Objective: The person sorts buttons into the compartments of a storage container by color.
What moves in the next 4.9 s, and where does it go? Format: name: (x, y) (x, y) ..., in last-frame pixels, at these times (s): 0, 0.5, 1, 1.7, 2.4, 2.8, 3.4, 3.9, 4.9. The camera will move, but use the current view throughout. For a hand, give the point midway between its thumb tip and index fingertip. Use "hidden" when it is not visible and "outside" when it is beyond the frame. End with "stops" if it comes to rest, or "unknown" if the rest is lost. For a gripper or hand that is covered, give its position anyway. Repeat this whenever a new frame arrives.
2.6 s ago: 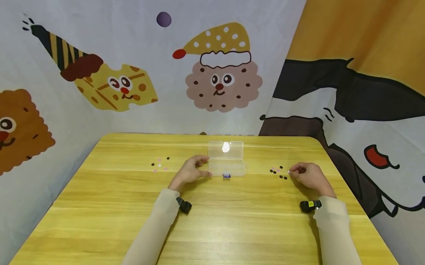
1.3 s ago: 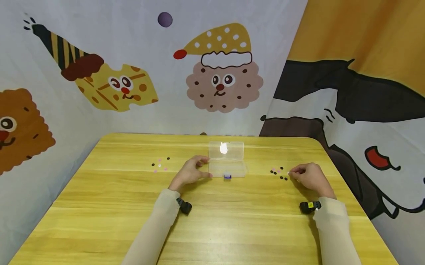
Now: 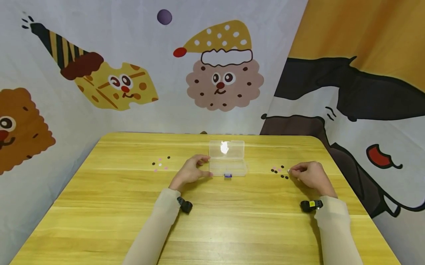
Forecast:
white button: (288, 170) (286, 167) (281, 165) (267, 164) (257, 163) (252, 163) (243, 164) (240, 165) (238, 170)
right hand: (292, 172) (290, 169) (284, 166) (271, 166) (260, 164) (255, 165) (246, 167) (243, 167) (246, 165)

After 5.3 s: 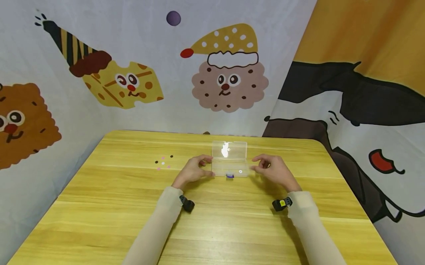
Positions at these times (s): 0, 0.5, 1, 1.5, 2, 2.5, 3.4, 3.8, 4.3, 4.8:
right hand: (254, 166) (263, 164) (274, 163) (284, 165) (290, 171) (291, 179) stops

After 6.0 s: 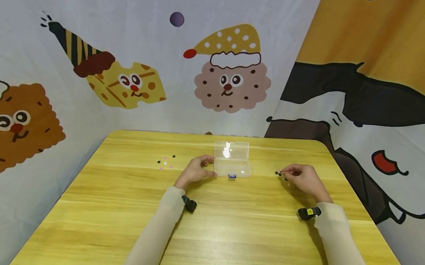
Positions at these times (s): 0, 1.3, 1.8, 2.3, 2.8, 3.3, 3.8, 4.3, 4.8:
black button: (281, 172) (267, 166) (261, 164) (256, 161) (251, 158) (249, 158) (247, 159) (243, 165) (243, 165)
right hand: (284, 174) (270, 168) (263, 165) (258, 163) (253, 160) (251, 159) (249, 160) (248, 161) (251, 158)

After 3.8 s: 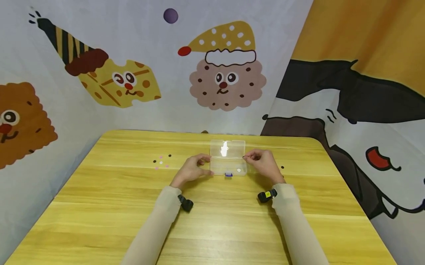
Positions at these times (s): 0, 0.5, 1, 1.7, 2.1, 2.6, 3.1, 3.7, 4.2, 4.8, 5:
right hand: (245, 159) (244, 159) (247, 156) (256, 153) (264, 151) (272, 151) (280, 156) (285, 163) (284, 168) stops

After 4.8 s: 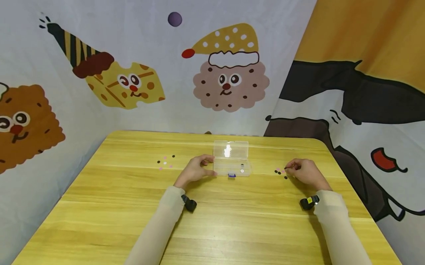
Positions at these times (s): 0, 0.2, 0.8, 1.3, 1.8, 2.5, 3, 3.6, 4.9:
black button: (286, 168) (286, 168) (286, 168) (286, 169) (285, 168) (281, 165) (277, 164) (271, 161) (256, 157)
right hand: (288, 170) (288, 170) (288, 170) (289, 171) (288, 170) (284, 167) (280, 165) (273, 163) (259, 159)

